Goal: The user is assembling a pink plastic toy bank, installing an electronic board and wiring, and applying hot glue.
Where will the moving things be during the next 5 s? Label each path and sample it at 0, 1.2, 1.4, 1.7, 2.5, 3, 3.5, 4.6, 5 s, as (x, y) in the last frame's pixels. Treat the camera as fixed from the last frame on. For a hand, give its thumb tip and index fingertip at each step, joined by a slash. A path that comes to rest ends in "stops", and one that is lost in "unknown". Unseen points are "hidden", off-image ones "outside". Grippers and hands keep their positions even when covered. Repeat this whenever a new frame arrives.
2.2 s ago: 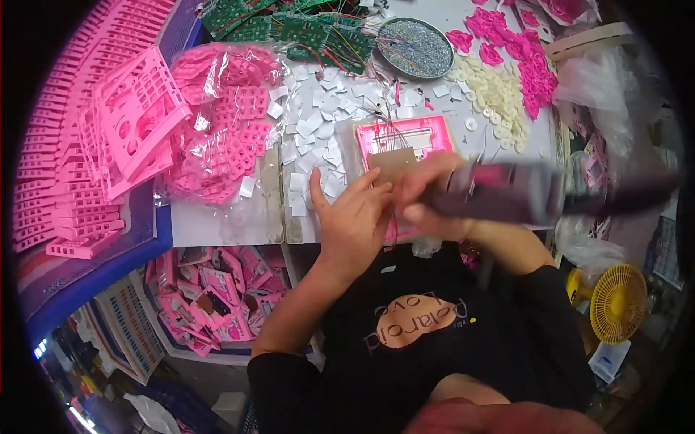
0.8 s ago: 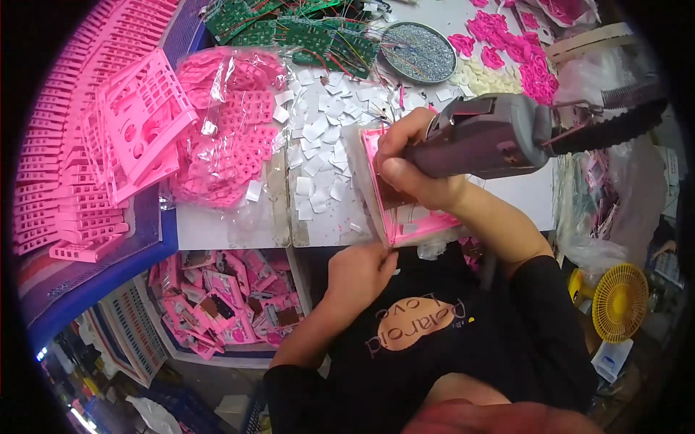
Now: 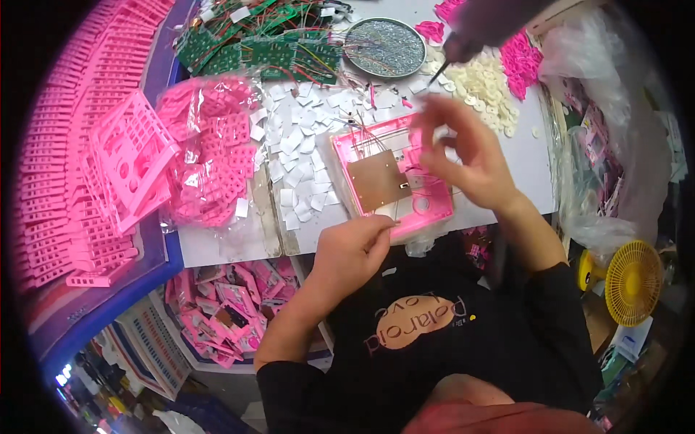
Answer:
thin wire with small LED: (393, 215) (380, 208) (381, 206) (381, 204) (383, 204) (380, 206) (383, 207) (373, 214) (402, 215)
left hand: (386, 233)/(387, 225) (373, 225)/(373, 217) (378, 220)/(376, 211) (381, 216)/(376, 208) (375, 215)/(373, 210) (373, 211)/(373, 209) (377, 214)/(379, 208) (352, 199)/(363, 199) (391, 237)/(393, 221)
right hand: (423, 158)/(416, 101) (389, 216)/(391, 210) (390, 212)/(389, 204) (392, 210)/(389, 205) (393, 206)/(395, 198) (393, 218)/(390, 209) (403, 226)/(393, 218) (406, 249)/(385, 223) (414, 228)/(411, 210)

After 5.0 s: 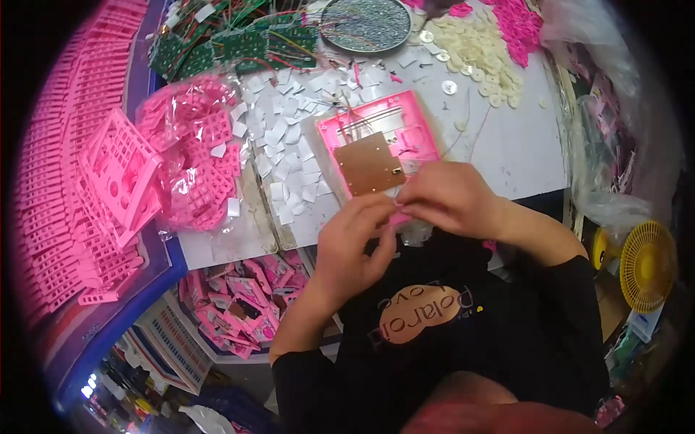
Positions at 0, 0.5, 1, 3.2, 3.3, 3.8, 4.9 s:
pink toy casing with brown circuit board: (382, 157) (382, 157) (383, 159) (393, 165) stops
thin wire with small LED: (395, 203) (415, 200) (417, 203) (410, 201) stops
bunch of thin circuit board wires: (349, 119) (349, 119) (349, 119) (387, 133) (388, 133) hidden (397, 135)
left hand: (387, 226)/(387, 209) (405, 225)/(407, 213) (410, 229)/(427, 207) (372, 129)/(370, 127) (374, 133)/(371, 131) (386, 146)/(383, 140) (378, 142)/(373, 136)
right hand: (412, 214)/(406, 196) (440, 209)/(442, 198) (446, 210)/(443, 200) (408, 154)/(410, 146) (408, 144)/(414, 136) (406, 168)/(409, 159) (408, 157)/(410, 149)

